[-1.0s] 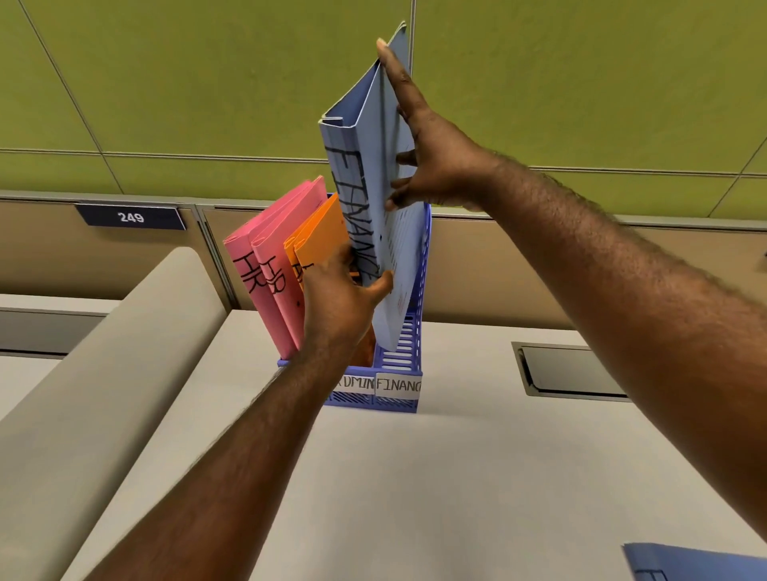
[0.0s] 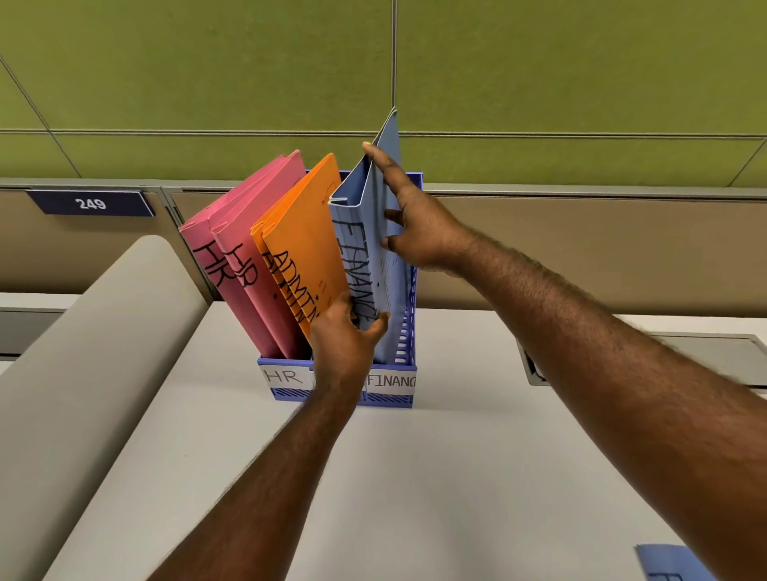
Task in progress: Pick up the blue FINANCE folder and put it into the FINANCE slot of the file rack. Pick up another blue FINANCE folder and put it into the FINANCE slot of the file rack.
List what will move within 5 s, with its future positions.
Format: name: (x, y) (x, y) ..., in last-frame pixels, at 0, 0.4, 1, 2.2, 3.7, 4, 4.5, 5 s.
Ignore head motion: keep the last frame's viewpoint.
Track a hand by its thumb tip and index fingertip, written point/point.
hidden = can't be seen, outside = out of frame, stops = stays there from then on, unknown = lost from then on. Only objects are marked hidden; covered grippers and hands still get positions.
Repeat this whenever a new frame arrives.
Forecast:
blue FINANCE folder: (369, 246) (374, 261) (384, 263) stops
blue FINANCE folder: (671, 565) (671, 565) (671, 565) (671, 565) outside outside outside outside
left hand: (387, 314)/(367, 297) (389, 329)/(372, 316) (369, 366)/(345, 347) outside outside outside outside outside/(434, 539)
right hand: (389, 246)/(365, 147) (394, 274)/(373, 184) (401, 350)/(413, 270) outside outside outside outside outside/(703, 542)

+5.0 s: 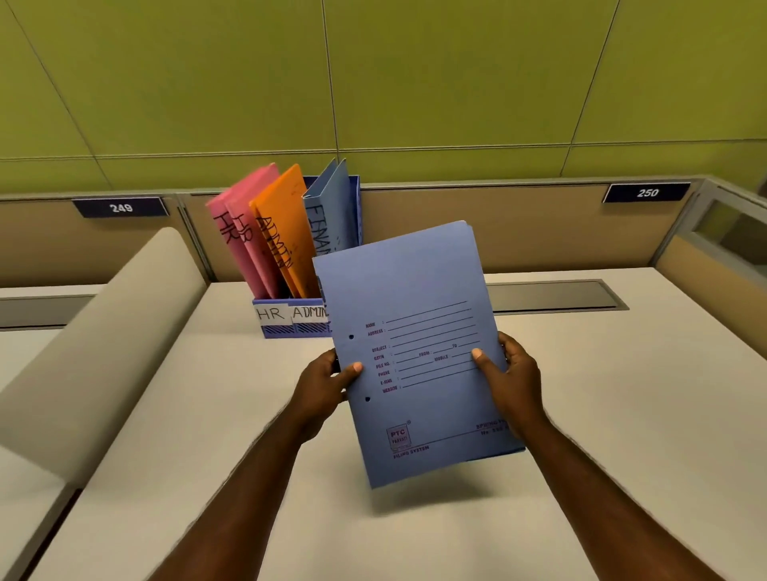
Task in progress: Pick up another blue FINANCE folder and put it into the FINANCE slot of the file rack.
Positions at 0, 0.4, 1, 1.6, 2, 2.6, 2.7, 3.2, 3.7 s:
blue FINANCE folder: (415, 353) (340, 272) (290, 134) (304, 135) (311, 147) (329, 183) (329, 195) (337, 217) (341, 224)
left hand: (356, 361)/(355, 348) (293, 306)/(279, 279) (284, 197)/(259, 174) (314, 182)/(292, 160) (326, 190)/(307, 168) (342, 221)/(325, 208) (344, 229)/(327, 218) (350, 253)/(332, 244) (349, 263)/(332, 252)
right hand: (473, 347)/(486, 332) (397, 272)/(424, 245) (326, 152)/(342, 85) (331, 146)/(338, 96) (335, 161)/(344, 87) (338, 178)/(312, 112) (339, 187)/(312, 129) (343, 218)/(320, 164) (351, 233)/(328, 177)

